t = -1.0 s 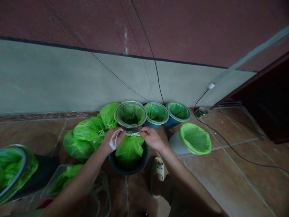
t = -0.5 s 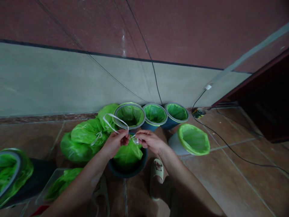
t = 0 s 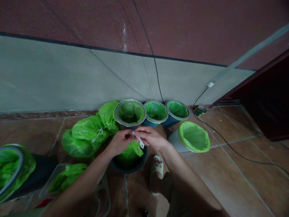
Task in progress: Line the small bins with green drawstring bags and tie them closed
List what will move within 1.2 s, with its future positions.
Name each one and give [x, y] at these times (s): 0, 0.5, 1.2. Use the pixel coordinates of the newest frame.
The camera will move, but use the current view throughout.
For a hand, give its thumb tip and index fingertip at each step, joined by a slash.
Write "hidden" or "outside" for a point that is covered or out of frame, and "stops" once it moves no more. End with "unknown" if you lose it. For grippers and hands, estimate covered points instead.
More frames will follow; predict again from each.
left hand: [136, 138]/[136, 139] [136, 135]/[134, 134] [133, 135]/[134, 133]
right hand: [137, 131]/[136, 135] [135, 137]/[133, 137] [137, 137]/[137, 142]

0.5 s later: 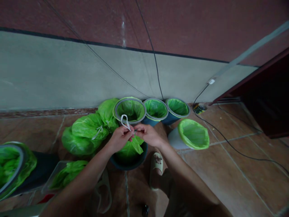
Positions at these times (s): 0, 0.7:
right hand: [135, 134]/[132, 134] [137, 134]/[136, 139]

